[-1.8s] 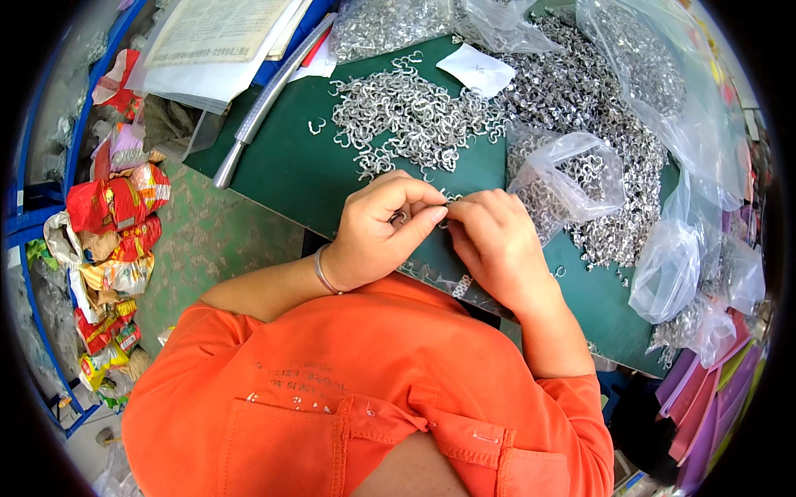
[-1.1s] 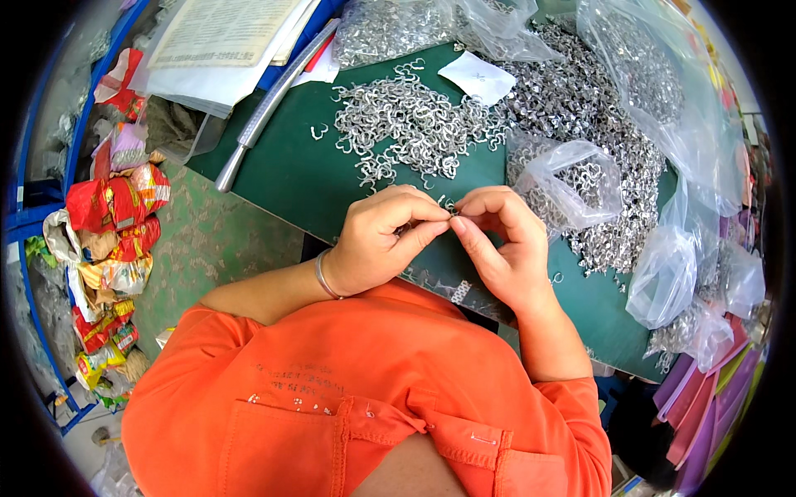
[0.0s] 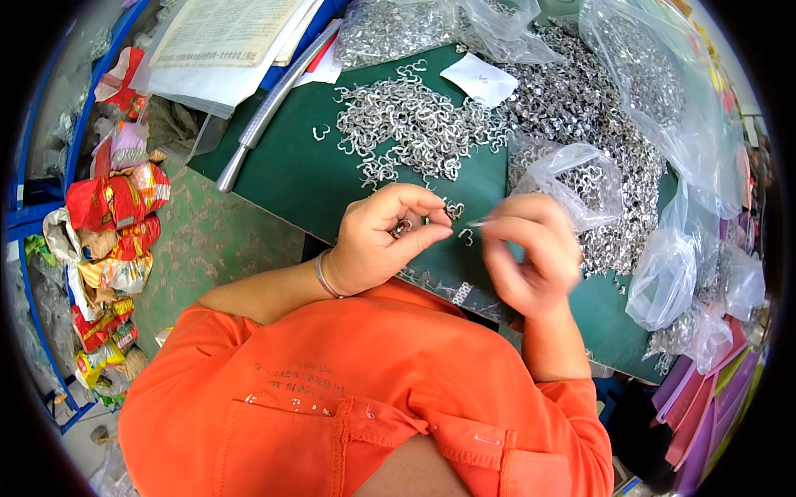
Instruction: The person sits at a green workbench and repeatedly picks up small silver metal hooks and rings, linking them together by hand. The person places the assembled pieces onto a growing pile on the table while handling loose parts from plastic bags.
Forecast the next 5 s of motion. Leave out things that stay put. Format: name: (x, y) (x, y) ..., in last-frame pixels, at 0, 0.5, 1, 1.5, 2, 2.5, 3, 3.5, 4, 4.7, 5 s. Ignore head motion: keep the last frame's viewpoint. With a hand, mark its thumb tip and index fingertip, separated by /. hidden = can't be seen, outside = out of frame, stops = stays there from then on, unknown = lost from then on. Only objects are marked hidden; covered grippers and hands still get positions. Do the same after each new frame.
handful of small metal clasps: (402, 227) (401, 221) (401, 222) (410, 230) (406, 228) (405, 231) (389, 222) (372, 212) (412, 212) (420, 219) (389, 177)
small silver hook: (466, 236) (463, 234) (459, 232) (455, 231) (459, 228) (452, 231) (450, 228) (458, 208) (465, 212) (472, 227) hidden
left hand: (432, 229)/(434, 204) (435, 221)/(435, 201) (439, 221)/(438, 207) (446, 236)/(446, 224) (437, 227)/(441, 220) (437, 228)/(442, 223) (436, 226)/(441, 216) (399, 182)/(408, 183) (441, 224)/(446, 213) (454, 229)/(456, 221) (422, 186)/(426, 177)
right hand: (503, 227)/(501, 219) (469, 241)/(474, 232) (451, 255)/(449, 245) (459, 238)/(464, 233) (450, 238)/(467, 219) (457, 235)/(467, 227) (459, 232)/(461, 225) (466, 220)/(470, 200) (479, 224)/(484, 212) (483, 238)/(501, 215) (582, 204)/(585, 190)

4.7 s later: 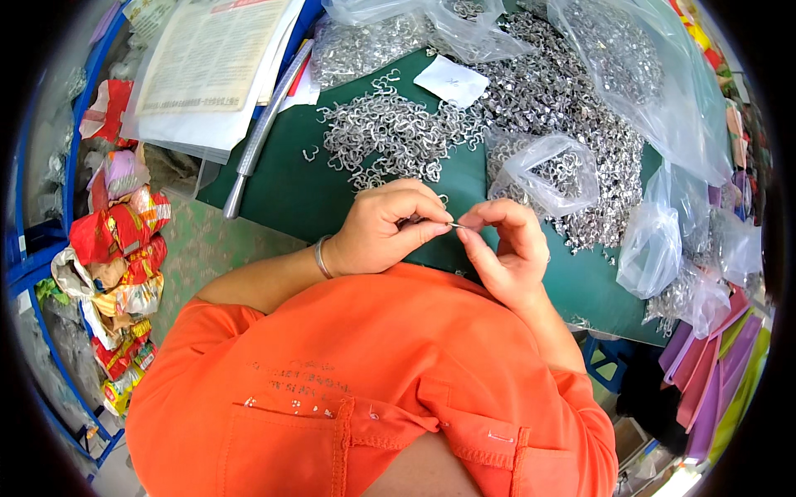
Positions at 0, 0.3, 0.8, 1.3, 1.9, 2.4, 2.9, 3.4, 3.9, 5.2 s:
handful of small metal clasps: (408, 221) (375, 187) (388, 208) (401, 214) (393, 219) (360, 192) (388, 215) (378, 204) (365, 200) hidden
small silver hook: hidden (439, 202) (431, 202) (441, 217) (451, 222) hidden hidden hidden hidden hidden
small silver hook: hidden (430, 200) (430, 200) (430, 200) (430, 200) (430, 200) (435, 215) (544, 216) hidden hidden
left hand: (439, 226)/(440, 220) (406, 192)/(409, 183) (419, 214)/(423, 207) (433, 222)/(436, 218) (429, 217)/(430, 209) (392, 192)/(396, 184) (420, 219)/(419, 213) (409, 210)/(407, 202) (385, 207)/(386, 194) (414, 211)/(412, 197)
right hand: (466, 232)/(478, 213) (555, 191)/(555, 180) (449, 214)/(448, 206) (446, 231)/(449, 226) (471, 228)/(474, 224) (446, 215)/(433, 200) (438, 219)/(440, 195) (520, 196)/(522, 189) (435, 233)/(422, 221) (451, 211)/(446, 198)

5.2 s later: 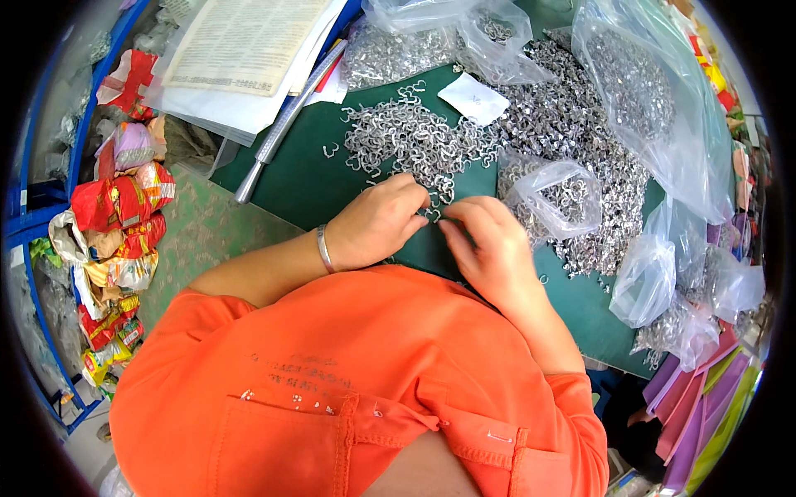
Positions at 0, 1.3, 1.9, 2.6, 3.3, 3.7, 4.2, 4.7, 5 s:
small silver hook: (433, 215) (456, 213) (458, 230) (475, 229) (449, 194) (445, 207) (443, 210) (448, 212) (451, 214)
left hand: (423, 220)/(423, 206) (422, 186)/(426, 209) (421, 210)/(425, 200) (429, 217)/(429, 209) (421, 191)/(421, 211) (433, 205)/(434, 211) (432, 206)/(434, 210) (440, 214)/(442, 218) (441, 212)/(443, 218)
right hand: (460, 224)/(457, 210) (464, 215)/(466, 208) (464, 229)/(458, 219) (481, 223)/(476, 212) (458, 205)/(457, 197) (458, 215)/(459, 203) (455, 209)/(457, 199) (452, 226)/(455, 217) (455, 226)/(459, 220)

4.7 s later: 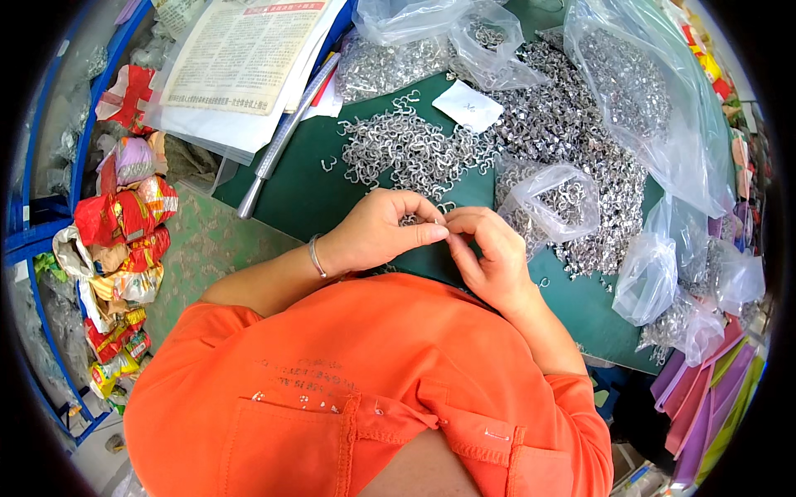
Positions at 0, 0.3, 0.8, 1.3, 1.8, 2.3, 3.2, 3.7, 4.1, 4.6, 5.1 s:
handful of small metal clasps: (408, 220) (410, 219) (413, 217) (399, 211) (390, 208) (410, 218) (411, 225) (400, 206) (406, 213) (404, 221) (412, 221)
small silver hook: (447, 220) (450, 222) (460, 222) (555, 239) hidden hidden hidden hidden hidden hidden hidden
small silver hook: hidden (449, 207) (449, 207) (449, 207) (443, 209) (453, 220) (460, 230) hidden hidden hidden hidden
left hand: (439, 223)/(441, 226) (439, 221)/(442, 227) (445, 227)/(443, 221) (433, 221)/(430, 212) (421, 214)/(419, 207) (443, 227)/(439, 222) (444, 234)/(445, 224) (430, 214)/(429, 206) (431, 223)/(433, 211) (436, 232)/(433, 219) (442, 229)/(440, 221)
right hand: (451, 234)/(454, 225) (454, 234)/(457, 228) (462, 233)/(458, 222) (529, 220)/(533, 213) (455, 214)/(457, 203) (456, 228)/(467, 200) (473, 233)/(495, 223) (458, 234)/(463, 222) (457, 225)/(452, 211) (451, 231)/(450, 216) (456, 233)/(473, 215)

